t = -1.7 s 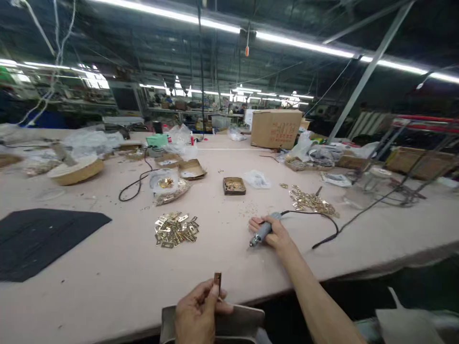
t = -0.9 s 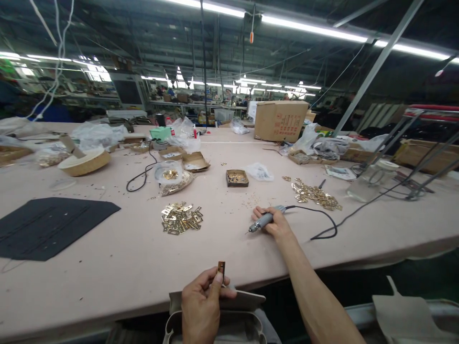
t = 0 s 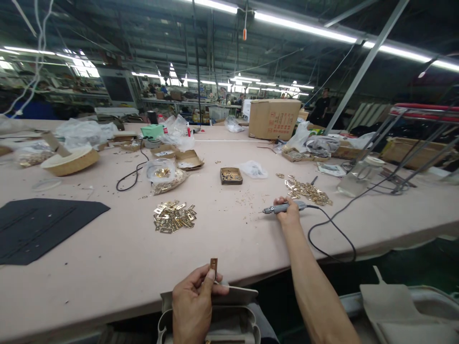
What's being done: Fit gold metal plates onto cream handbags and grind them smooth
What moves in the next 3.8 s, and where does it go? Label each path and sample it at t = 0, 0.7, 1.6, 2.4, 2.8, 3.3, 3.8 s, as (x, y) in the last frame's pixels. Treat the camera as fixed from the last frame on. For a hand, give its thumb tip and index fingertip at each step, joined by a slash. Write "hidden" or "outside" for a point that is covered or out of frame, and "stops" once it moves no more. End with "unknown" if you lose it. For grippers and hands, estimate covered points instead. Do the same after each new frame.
grey electric rotary tool: (284, 207) (282, 206) (282, 207) (288, 212) (273, 240) (270, 249) (250, 242)
cream handbag: (219, 317) (219, 308) (219, 309) (214, 331) (211, 338) (211, 339) (208, 343)
right hand: (285, 197)/(288, 199) (281, 197)/(285, 200) (281, 197)/(285, 200) (280, 199)/(283, 201) (251, 232)/(255, 230) (238, 244)/(243, 240) (204, 260)/(210, 249)

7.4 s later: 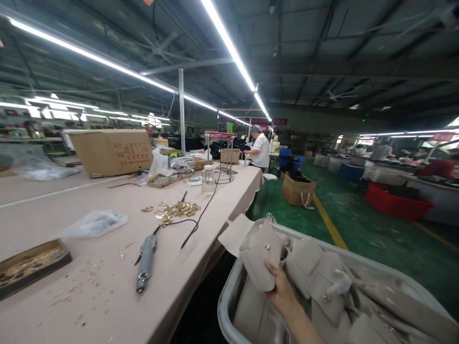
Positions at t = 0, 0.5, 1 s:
cream handbag: (257, 253) (178, 328) outside
right hand: (265, 263)/(261, 263) outside/(200, 328) outside/(191, 330)

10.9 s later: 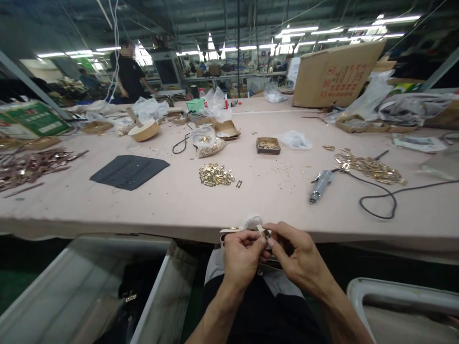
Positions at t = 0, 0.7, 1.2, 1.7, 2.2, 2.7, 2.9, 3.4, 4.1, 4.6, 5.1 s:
cream handbag: (251, 250) (251, 249) (250, 249) (251, 247) (251, 248) (259, 251) (260, 249) (261, 245) (259, 247) stops
gold metal plate: (267, 234) (264, 239) (263, 242) (263, 241) (260, 240) (261, 226) (261, 222) (264, 219) (263, 221) (265, 222) (268, 224)
left hand: (270, 236)/(268, 238) (267, 242)/(273, 238) (265, 244)/(271, 238) (268, 238)/(268, 242) (266, 236)/(266, 241) (262, 229)/(259, 227) (267, 226)/(264, 217) (265, 220)/(267, 216) (263, 221)/(268, 220) (264, 218)/(268, 220) (267, 217)/(272, 217)
right hand: (271, 241)/(262, 230) (265, 234)/(262, 230) (262, 235)/(261, 236) (263, 237)/(259, 236) (274, 255)/(258, 242) (267, 222)/(263, 224) (264, 219)/(260, 220) (265, 217)/(262, 218) (264, 218)/(262, 220) (263, 217)/(262, 220) (267, 215)/(265, 219)

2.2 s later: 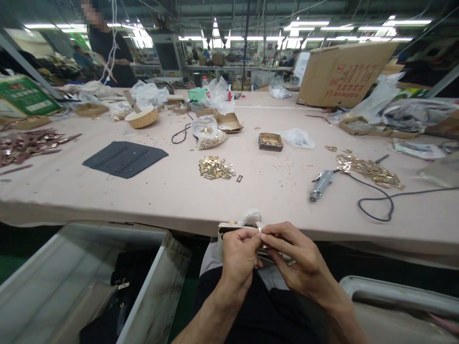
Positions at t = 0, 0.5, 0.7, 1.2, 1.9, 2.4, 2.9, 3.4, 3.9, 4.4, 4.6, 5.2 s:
cream handbag: (252, 244) (260, 247) (261, 246) (261, 242) (259, 243) (260, 244) (260, 245) (262, 247) (260, 247) (260, 248) (258, 249) (252, 243)
gold metal plate: (262, 236) (264, 222) (263, 218) (266, 216) (264, 217) (267, 219) (270, 220) (271, 220) (271, 219) (267, 221) (262, 219) (260, 213)
left hand: (268, 232)/(267, 238) (265, 226)/(260, 223) (269, 223)/(266, 214) (267, 217)/(269, 213) (265, 217)/(269, 216) (266, 214)/(269, 217) (269, 214)/(273, 214) (278, 220)/(276, 216) (278, 220)/(273, 218) (273, 222)/(276, 230) (268, 221)/(269, 224) (262, 212)/(258, 209)
right hand: (276, 252)/(262, 238) (270, 219)/(265, 221) (267, 215)/(262, 216) (267, 214)/(264, 214) (266, 215)/(263, 216) (265, 213)/(263, 217) (270, 212)/(267, 215) (271, 209)/(270, 213) (271, 210)/(269, 214) (267, 213)/(266, 217) (261, 209)/(263, 216) (258, 200)/(260, 207)

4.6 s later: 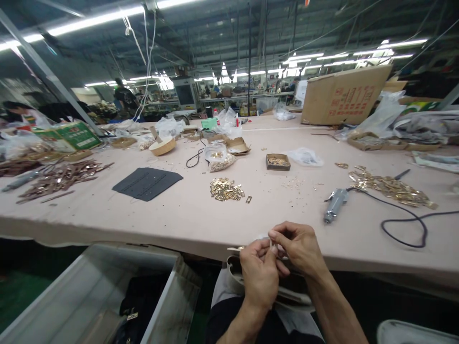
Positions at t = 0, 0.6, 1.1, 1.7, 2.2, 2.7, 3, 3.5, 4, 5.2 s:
cream handbag: (269, 277) (263, 270) (262, 266) (262, 263) (264, 264) (266, 268) (265, 271) stops
gold metal plate: (272, 244) (270, 237) (270, 235) (269, 232) (270, 232) (269, 229) (269, 228) (268, 227) (269, 226) hidden
gold metal plate: (249, 200) (249, 200) (249, 200) (249, 200) (249, 200) (249, 200) (249, 200) (248, 202) (258, 198) (270, 227)
left hand: (278, 245)/(280, 249) (272, 235)/(268, 232) (275, 233)/(270, 230) (272, 232)/(268, 228) (272, 233)/(270, 229) (270, 232)/(268, 228) (268, 233)/(267, 228) (269, 231)/(267, 227) (270, 232)/(271, 227) (270, 231)/(278, 226)
right hand: (269, 233)/(272, 240) (267, 223)/(270, 231) (265, 222)/(268, 229) (266, 220)/(268, 228) (266, 219)/(269, 228) (264, 201)/(266, 205) (252, 201)/(248, 197) (253, 203)/(250, 203) (260, 201)/(255, 199) (270, 220)/(269, 220)

